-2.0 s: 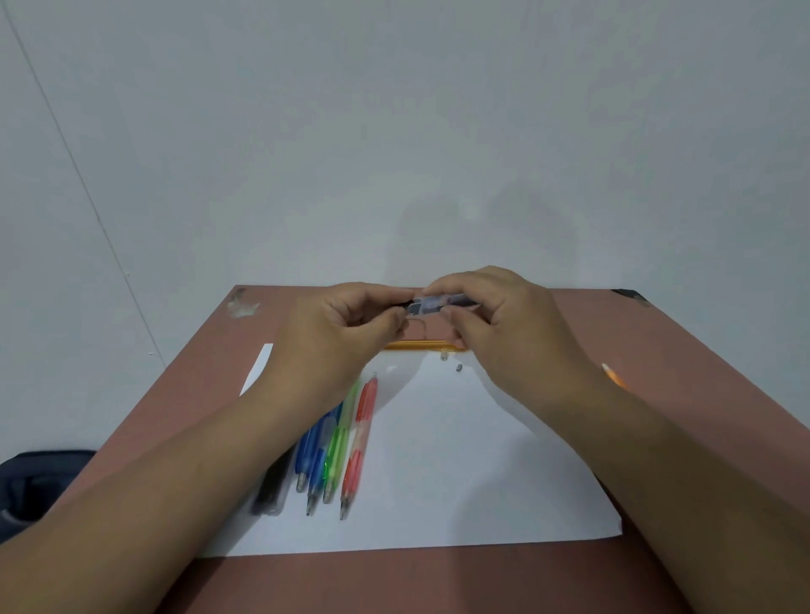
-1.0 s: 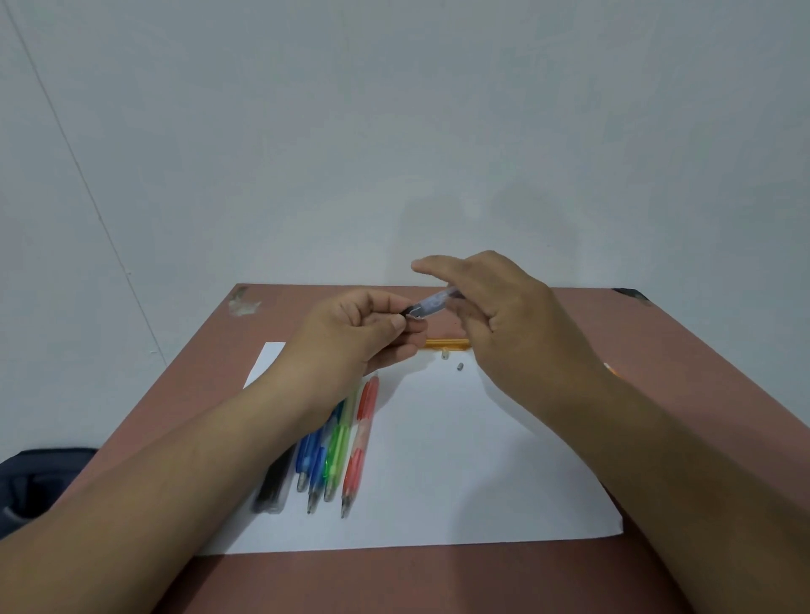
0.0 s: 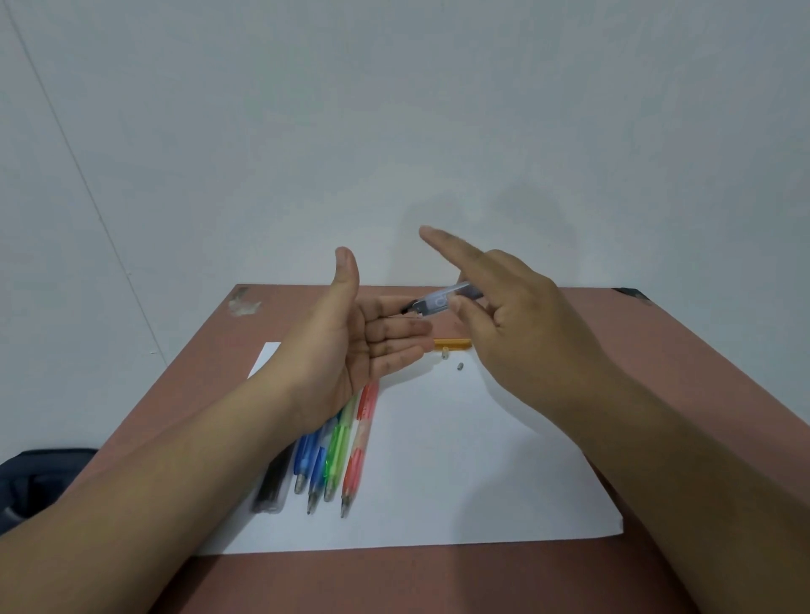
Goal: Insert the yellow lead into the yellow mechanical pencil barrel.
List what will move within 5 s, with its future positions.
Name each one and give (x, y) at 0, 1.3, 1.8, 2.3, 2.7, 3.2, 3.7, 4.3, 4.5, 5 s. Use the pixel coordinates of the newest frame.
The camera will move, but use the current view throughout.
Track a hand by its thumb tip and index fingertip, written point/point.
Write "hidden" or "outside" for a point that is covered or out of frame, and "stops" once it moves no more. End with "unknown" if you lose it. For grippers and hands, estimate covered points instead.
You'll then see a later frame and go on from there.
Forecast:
clear lead case with black cap: (448, 297) (453, 297) (475, 289) (483, 289) (460, 298) (436, 325) (437, 328) (431, 411) stops
thin pencil lead: hidden (411, 313) (396, 303) (396, 276) (393, 272) (397, 277) (397, 283) (407, 315) (418, 316) (440, 295)
left hand: (344, 252)/(423, 304) (406, 313)/(413, 324) (376, 305)/(387, 316) (357, 294)/(366, 300) (355, 289)/(365, 301) (358, 289)/(368, 301) (363, 288)/(370, 302) (387, 303)/(388, 314) (406, 311)/(407, 316) (397, 316)/(399, 305)
right hand: (461, 294)/(429, 228) (462, 293)/(439, 225) (479, 284)/(466, 217) (461, 302)/(456, 267) (450, 283)/(436, 289) (421, 334)/(416, 306) (415, 331)/(419, 272) (419, 352)/(415, 333) (446, 318)/(430, 300) (454, 303)/(441, 305)

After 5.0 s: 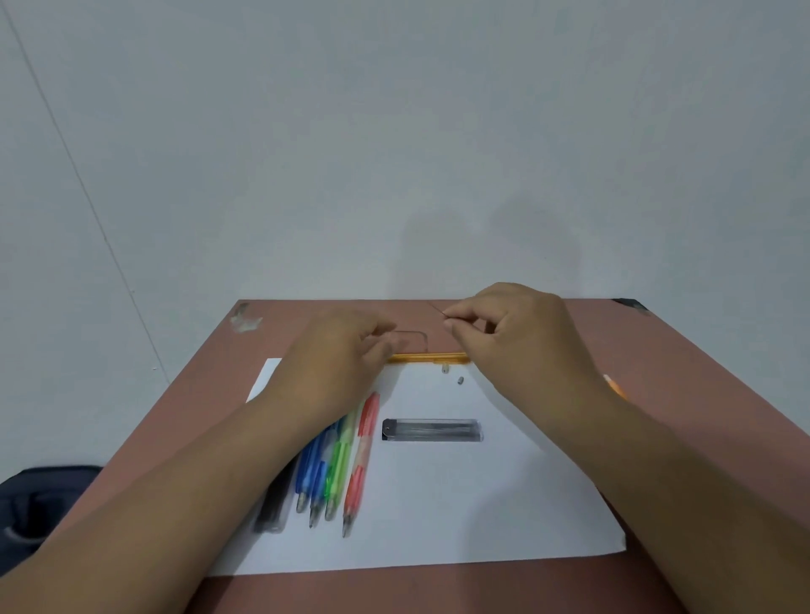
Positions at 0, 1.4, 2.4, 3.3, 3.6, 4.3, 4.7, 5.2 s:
thin pencil lead: (439, 310) (484, 258) (460, 288) (457, 296) (462, 292) (453, 299) hidden hidden
yellow mechanical pencil: (419, 358) (404, 317) (407, 324) (410, 322) (411, 324) (411, 324) (413, 322) (403, 303)
left hand: (397, 331)/(399, 320) (388, 325)/(406, 317) (395, 328)/(418, 326) (399, 332)/(416, 331) (398, 333)/(413, 327) (399, 332)/(414, 334) (397, 335)/(415, 333) (384, 329)/(397, 327)
right hand: (453, 318)/(441, 320) (464, 290)/(446, 277) (443, 316)/(439, 301) (440, 313)/(444, 294) (445, 311)/(448, 292) (443, 309)/(443, 296) (440, 311)/(438, 293) (459, 340)/(448, 318)

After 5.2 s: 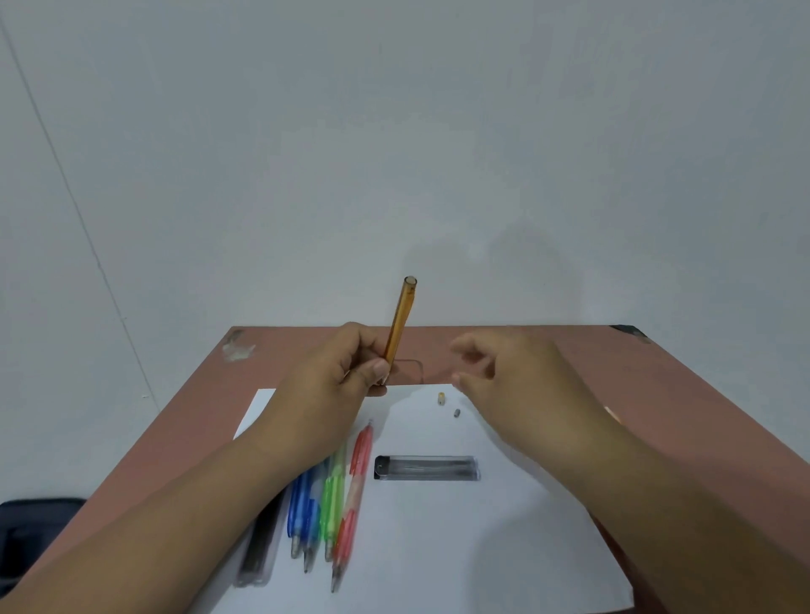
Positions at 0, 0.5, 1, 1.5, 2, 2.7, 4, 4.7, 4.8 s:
yellow mechanical pencil: (394, 339) (390, 341) (390, 344) (387, 343) (375, 338) (377, 344) (451, 358) (544, 357) (543, 357)
tiny grey pencil eraser: (457, 413) (454, 410) (441, 324) (445, 339) (431, 330) (433, 338) hidden hidden hidden
small yellow pencil cap: (442, 399) (442, 399) (442, 399) (442, 399) (442, 399) (447, 339) (509, 305) (611, 298) (610, 300)
left hand: (378, 360)/(391, 359) (367, 352)/(396, 340) (354, 349)/(385, 337) (342, 347)/(378, 332) (335, 342)/(363, 327) (335, 345)/(365, 332) (432, 384)/(451, 376) (426, 352)/(491, 433) (427, 351)/(494, 432)
right hand: (454, 371)/(443, 349) (464, 397)/(462, 413) (457, 330)/(449, 326) (461, 338)/(450, 343) (447, 374)/(435, 361) (459, 335)/(448, 336) (517, 285)/(480, 314) (597, 283)/(591, 325) (596, 284)/(587, 326)

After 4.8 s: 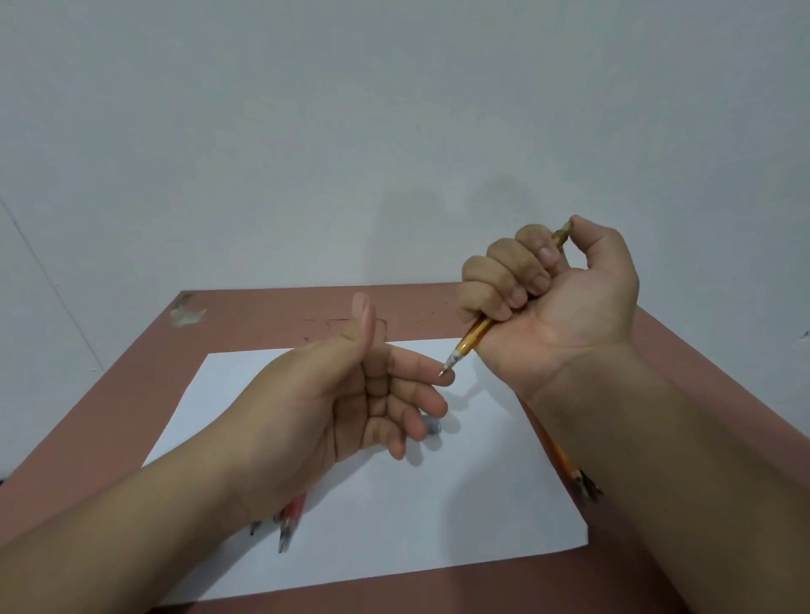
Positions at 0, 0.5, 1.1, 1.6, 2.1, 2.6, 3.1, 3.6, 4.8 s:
yellow mechanical pencil: (504, 304) (508, 313) (510, 306) (509, 302) (497, 305) (486, 285) hidden (470, 327) (735, 389)
small yellow pencil cap: (567, 228) (577, 236) (583, 236) (585, 231) (578, 236) (568, 239) (539, 231) (510, 256) (604, 311)
left hand: (373, 297)/(451, 383) (367, 296)/(452, 377) (367, 297)/(454, 371) (364, 297)/(451, 366) (423, 377)/(438, 376) (407, 361)/(428, 373) (396, 355)/(422, 354) (402, 359)/(418, 360) (448, 402)/(461, 380)
right hand: (559, 224)/(548, 267) (570, 229)/(560, 269) (575, 229)/(565, 266) (579, 223)/(564, 263) (569, 234)/(560, 268) (564, 232)/(543, 268) (533, 223)/(530, 277) (504, 252)/(511, 297) (614, 348)/(592, 309)

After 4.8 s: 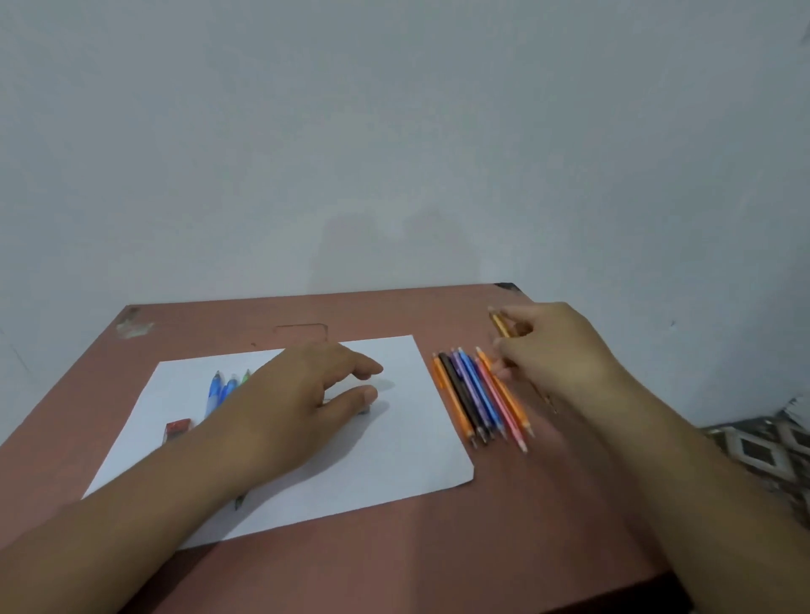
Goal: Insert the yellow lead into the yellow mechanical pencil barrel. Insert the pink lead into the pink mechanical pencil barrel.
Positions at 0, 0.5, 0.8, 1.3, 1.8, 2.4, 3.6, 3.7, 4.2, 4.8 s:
clear lead case with black cap: (363, 409) (363, 409) (363, 409) (363, 409) (280, 415) (384, 396) hidden hidden (381, 397) (381, 397)
yellow mechanical pencil: (518, 352) (518, 372) (522, 407) (485, 376) stops
pink mechanical pencil: (247, 475) (247, 475) (247, 475) (247, 475) (247, 475) (247, 475) (285, 429) (299, 383) (258, 306) (239, 318)
left hand: (373, 386)/(385, 368) (467, 438)/(451, 375) (442, 426)/(428, 366) (237, 384)/(264, 367) (192, 443)/(210, 392) (216, 432)/(225, 381) (190, 417)/(206, 389) (186, 389)/(206, 369) (243, 308)/(255, 315) (224, 325)/(236, 332)
right hand: (504, 338)/(490, 309) (507, 366)/(502, 382) (500, 357)/(490, 360) (462, 322)/(441, 322) (285, 417)/(269, 388) (364, 368)/(368, 352) (313, 395)/(291, 408) (327, 369)/(304, 381) (309, 289)/(303, 289) (323, 327)/(309, 320)

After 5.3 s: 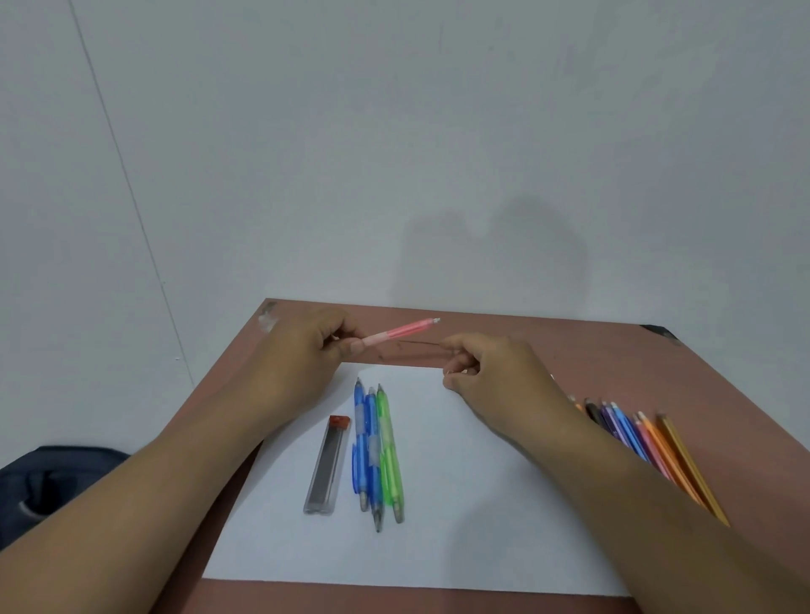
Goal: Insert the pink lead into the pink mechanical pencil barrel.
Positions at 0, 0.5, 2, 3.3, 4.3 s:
pink mechanical pencil: (378, 338) (380, 340) (383, 345) (430, 368) (430, 368)
tiny pale pencil eraser: (435, 320) (435, 323) (458, 393) (458, 393) hidden
left hand: (360, 337)/(368, 345) (359, 338)/(365, 347) (365, 344)/(369, 353) (349, 457)/(355, 406) (321, 371)/(299, 368)
right hand: (452, 373)/(439, 337) (451, 377)/(436, 341) (471, 371)/(460, 377) (484, 353)/(468, 361) (336, 446)/(293, 439)

